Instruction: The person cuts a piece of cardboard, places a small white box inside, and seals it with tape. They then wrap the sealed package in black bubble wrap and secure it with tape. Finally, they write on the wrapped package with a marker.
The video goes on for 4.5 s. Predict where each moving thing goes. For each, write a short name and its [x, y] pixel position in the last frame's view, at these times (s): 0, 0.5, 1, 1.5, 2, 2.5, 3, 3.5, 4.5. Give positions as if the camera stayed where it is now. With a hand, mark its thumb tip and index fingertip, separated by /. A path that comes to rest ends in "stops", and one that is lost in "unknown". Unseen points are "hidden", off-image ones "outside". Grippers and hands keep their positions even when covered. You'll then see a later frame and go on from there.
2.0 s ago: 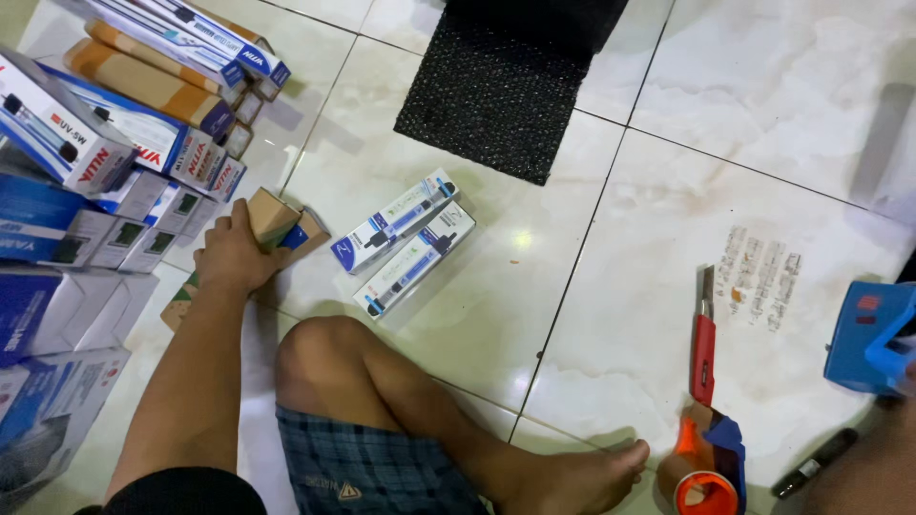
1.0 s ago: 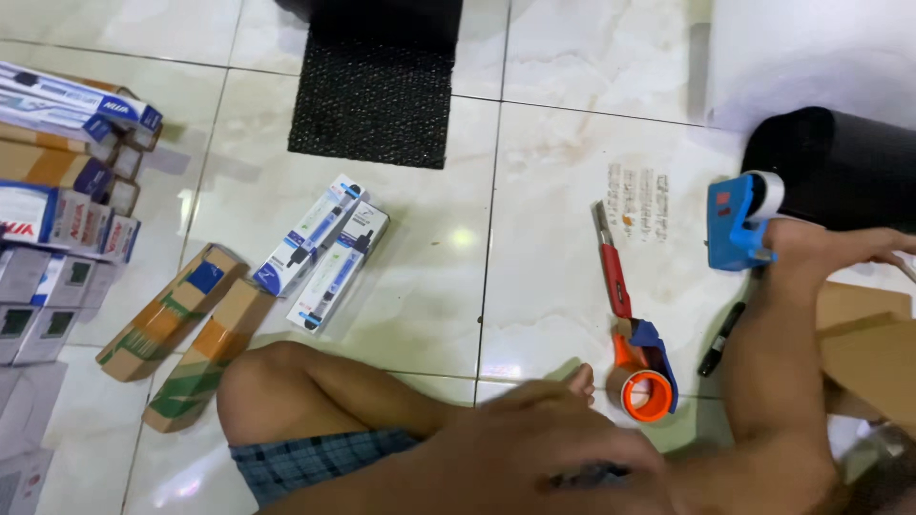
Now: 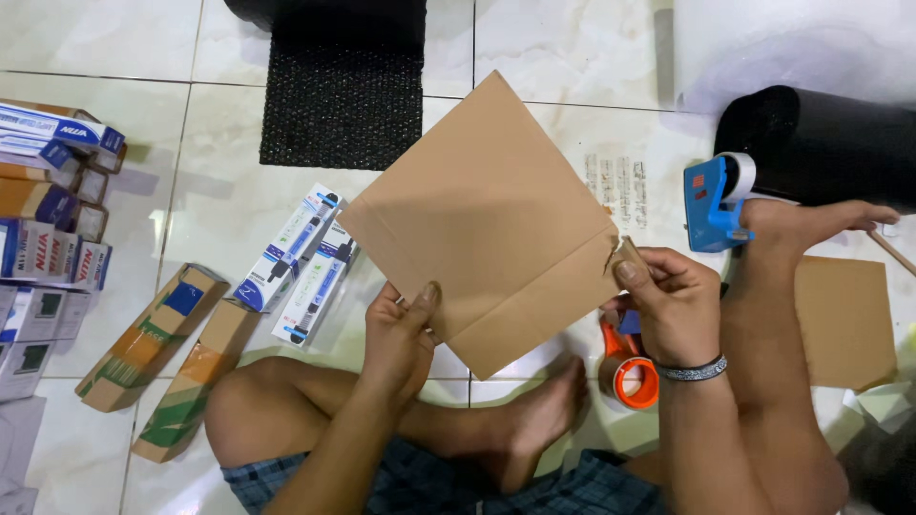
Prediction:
brown cardboard sheet: [484, 229] [438, 300] [485, 294] [503, 281] [503, 277] [506, 281] [496, 286] [485, 286] [455, 294]
red utility knife: [582, 236] [582, 236] [598, 256] [581, 220] [562, 224] [571, 236] [566, 253] [537, 229] [547, 272]
left hand: [432, 283]/[427, 271] [518, 278]/[507, 242] [505, 220]/[505, 231] [527, 207]/[529, 217] [531, 206]/[535, 218] [534, 210]/[539, 220] [515, 215]/[519, 222] [500, 224]/[499, 234] [450, 234]/[450, 239]
right hand: [623, 264]/[624, 255] [542, 263]/[540, 249] [603, 278]/[615, 271] [580, 235]/[579, 224] [564, 246]/[564, 229] [574, 260]/[573, 248] [572, 277]/[570, 269] [544, 255]/[544, 250] [556, 293]/[557, 291]

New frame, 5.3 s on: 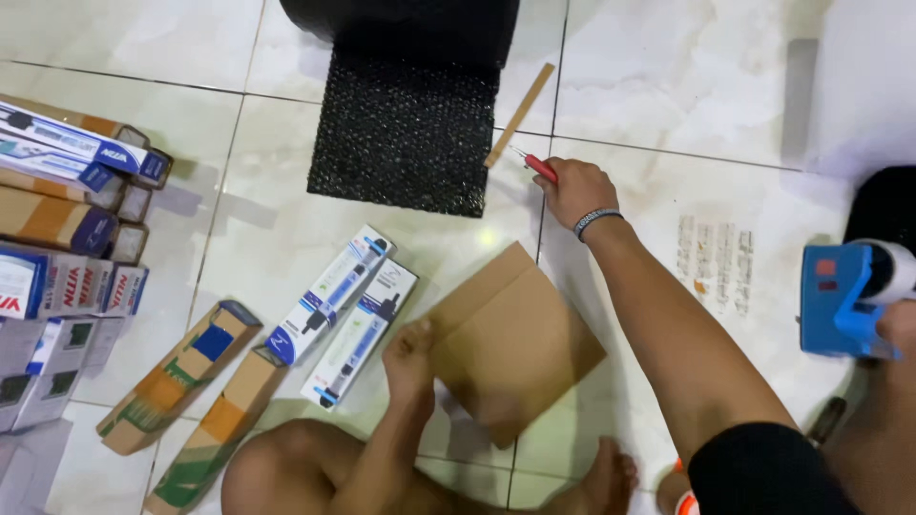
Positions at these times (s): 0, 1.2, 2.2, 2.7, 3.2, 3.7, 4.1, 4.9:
brown cardboard sheet: [504, 343] [516, 357] [529, 342] [519, 336] [520, 340] [516, 338] [514, 334] [526, 340]
white and blue product box: [361, 335] [361, 335] [438, 352] [510, 357] [503, 367] [500, 363] [497, 368] [521, 362]
red utility knife: [541, 167] [854, 396] [749, 323] stops
left hand: [434, 313]/[429, 342] [470, 370]/[470, 364] [496, 380]/[497, 375] [493, 388]/[494, 389] [491, 388]/[494, 392] [498, 388]/[500, 389] [506, 394]/[507, 387] [517, 360]/[503, 344]
right hand: [543, 183]/[545, 176] [845, 396]/[852, 388] [412, 375]/[402, 321] [515, 395]/[508, 341] [526, 403]/[512, 375] [525, 400]/[512, 375] [508, 414]/[502, 372] [526, 385]/[525, 352]

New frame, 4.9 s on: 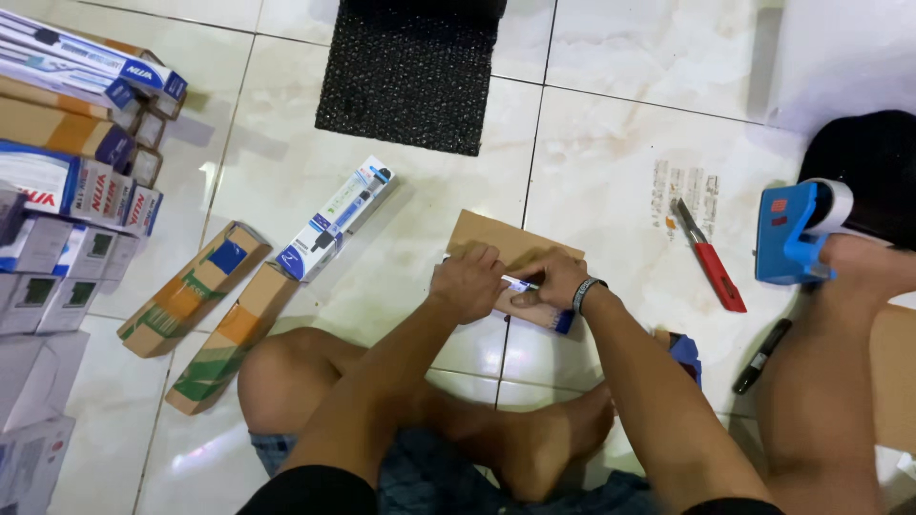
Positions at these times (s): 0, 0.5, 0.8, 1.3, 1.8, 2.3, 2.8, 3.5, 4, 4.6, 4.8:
brown cardboard sheet: [512, 267] [511, 266] [509, 262] [514, 324] [516, 306] [534, 325] [499, 287] [496, 288] [496, 278] [481, 261] [493, 269]
white and blue product box: [507, 288] [518, 276] hidden hidden hidden [538, 327] [507, 285] [502, 285] [502, 277] [487, 259] [499, 267]
orange and blue tape dispenser: [681, 360] [681, 360] [681, 360] [681, 360] [681, 360] [681, 360] [658, 374] [594, 315] [519, 299] [505, 275] [528, 311]
left hand: [504, 285]/[491, 273] [513, 261]/[513, 260] [521, 273]/[504, 258] [493, 358]/[501, 313] [499, 335]/[503, 290] [504, 304]/[507, 303] [498, 311]/[477, 279] [497, 309]/[475, 285] [494, 299]/[479, 284] [479, 294]/[471, 241] [491, 313]/[482, 255]
right hand: [511, 306]/[511, 280] [497, 329]/[518, 268] [513, 305]/[520, 268] [526, 354]/[524, 308] [518, 339]/[517, 294] [546, 333]/[555, 316] [661, 390]/[669, 351] [590, 334]/[626, 269] [507, 325]/[511, 278] [497, 296]/[501, 243] [519, 339]/[523, 287]

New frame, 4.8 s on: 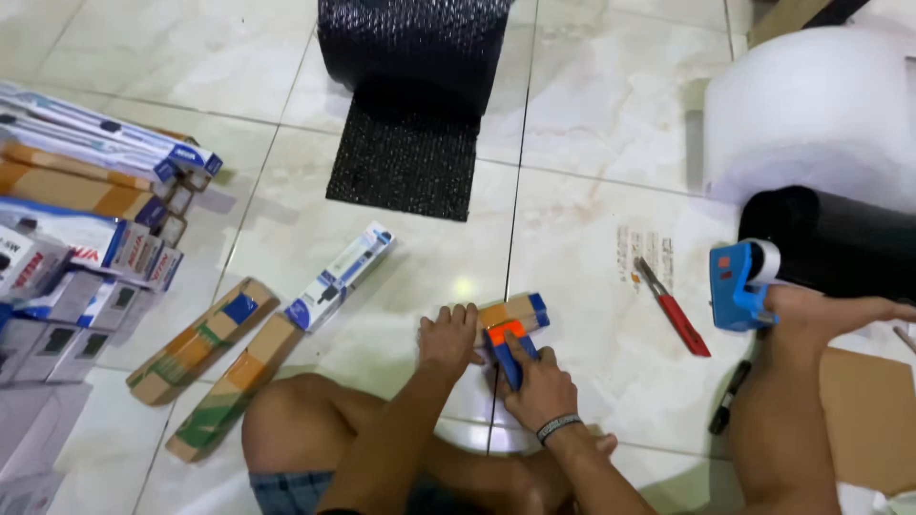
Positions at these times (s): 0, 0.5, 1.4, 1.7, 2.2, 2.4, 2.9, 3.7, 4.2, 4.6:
brown cardboard sheet: [481, 325] [480, 328] [468, 320] [491, 329] [482, 325] [481, 326] [421, 306] [208, 385] stops
brown cardboard sheet: [872, 418] [872, 418] [872, 418] [872, 418] [872, 418] [872, 418] [872, 418] [872, 418] [915, 407] outside
white and blue product box: [487, 323] [484, 326] [473, 317] [495, 326] [487, 322] [486, 322] [426, 306] [205, 385] stops
orange and blue tape dispenser: [514, 358] [504, 329] [514, 350] [531, 346] [529, 341] [559, 355] [624, 388] [681, 388] [694, 382] [694, 382]
left hand: [481, 367]/[471, 313] [474, 356]/[461, 336] [479, 361]/[466, 304] [503, 360]/[483, 322] [489, 348]/[471, 314] [485, 349]/[484, 303] [436, 312]/[441, 277] [395, 380]/[382, 333] [494, 442]/[461, 366] [496, 441]/[462, 366]
right hand: [507, 387]/[509, 339] [490, 354]/[490, 308] [503, 375]/[506, 333] [523, 373]/[521, 338] [528, 378]/[519, 348] [567, 387]/[554, 354] [626, 397]/[640, 376] [682, 403]/[707, 389] outside outside

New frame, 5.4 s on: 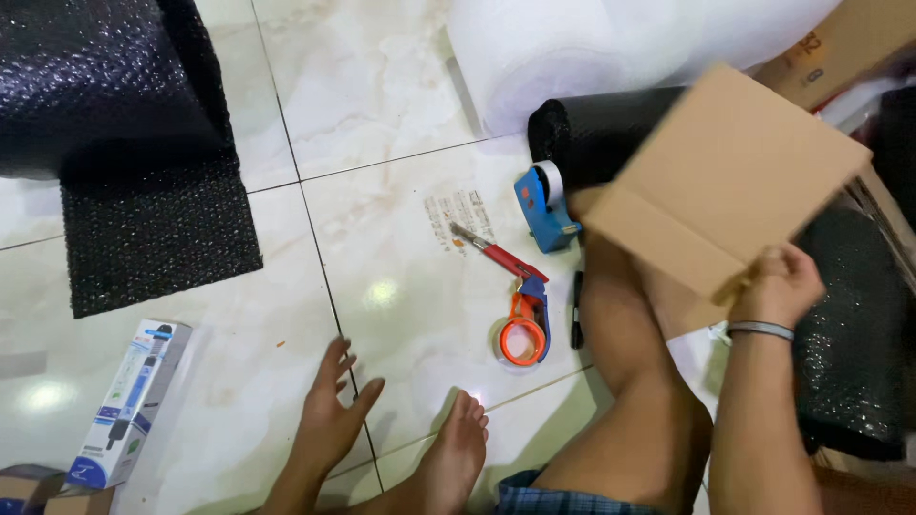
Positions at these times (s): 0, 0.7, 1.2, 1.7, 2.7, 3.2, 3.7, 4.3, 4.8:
brown cardboard sheet: [727, 182] [316, 284] [280, 313] [348, 361] [339, 347] [339, 348] [344, 351] [320, 350] [300, 401]
red utility knife: [499, 255] [491, 253] [463, 251] [496, 326] [394, 285] [395, 283] [427, 318] [471, 368] [440, 332]
thin cardboard strip: hidden hidden hidden hidden hidden hidden hidden [476, 338] [420, 399]
left hand: [375, 381]/[341, 338] [269, 300]/[262, 289] [330, 366]/[312, 339] [354, 306]/[334, 286] [356, 276]/[371, 292] [365, 273]/[376, 296] [368, 274]/[376, 296] [323, 274]/[331, 289] [238, 385]/[231, 393]
right hand: [627, 223]/[667, 213] [499, 276]/[505, 247] [463, 260]/[457, 238] [484, 321]/[473, 308] [398, 298]/[407, 298] [399, 295]/[406, 296] [424, 327]/[432, 328] [468, 378]/[476, 374] [418, 355]/[438, 357]

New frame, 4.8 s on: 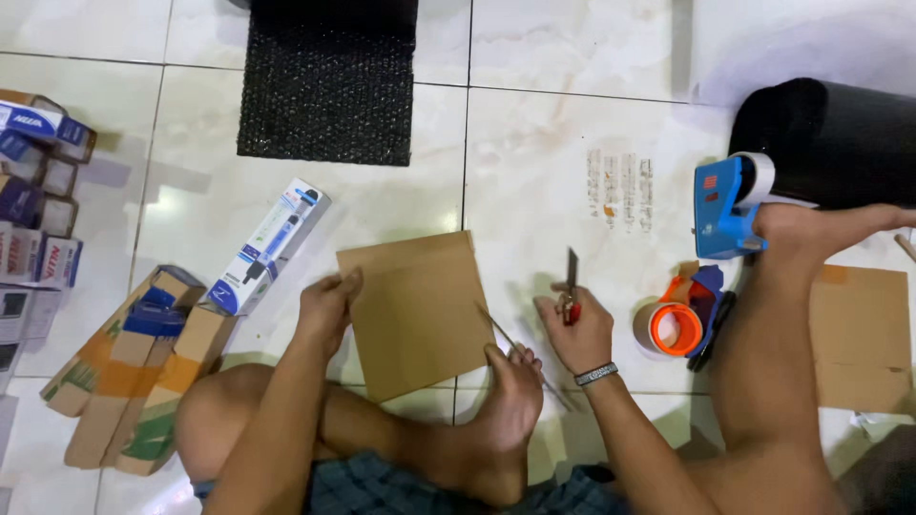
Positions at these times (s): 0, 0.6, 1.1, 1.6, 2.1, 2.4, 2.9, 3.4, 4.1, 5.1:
brown cardboard sheet: [417, 313] [417, 285] [443, 282] [438, 289] [446, 278] [442, 276] [444, 275] [446, 274] [447, 279] [452, 278]
white and blue product box: [268, 246] [268, 246] [268, 246] [353, 218] [435, 285] [427, 300] [426, 298] [429, 298] [431, 322] [448, 289]
red utility knife: [570, 300] [868, 240] [601, 288] stops
left hand: [363, 275]/[350, 278] [375, 303]/[378, 302] [415, 321]/[424, 323] [413, 310]/[421, 321] [438, 312]/[439, 322] [434, 314]/[437, 325] [434, 318]/[435, 328] [437, 320]/[436, 329] [439, 336]/[429, 351] [451, 315]/[436, 279]
right hand: [540, 315]/[559, 324] [502, 350]/[514, 369] [376, 252]/[362, 198] [366, 268]/[381, 218] [459, 309]/[449, 285] [450, 327]/[439, 306] [451, 324]/[439, 305] [449, 326]/[438, 307] [445, 347]/[444, 328] [460, 318]/[465, 283]

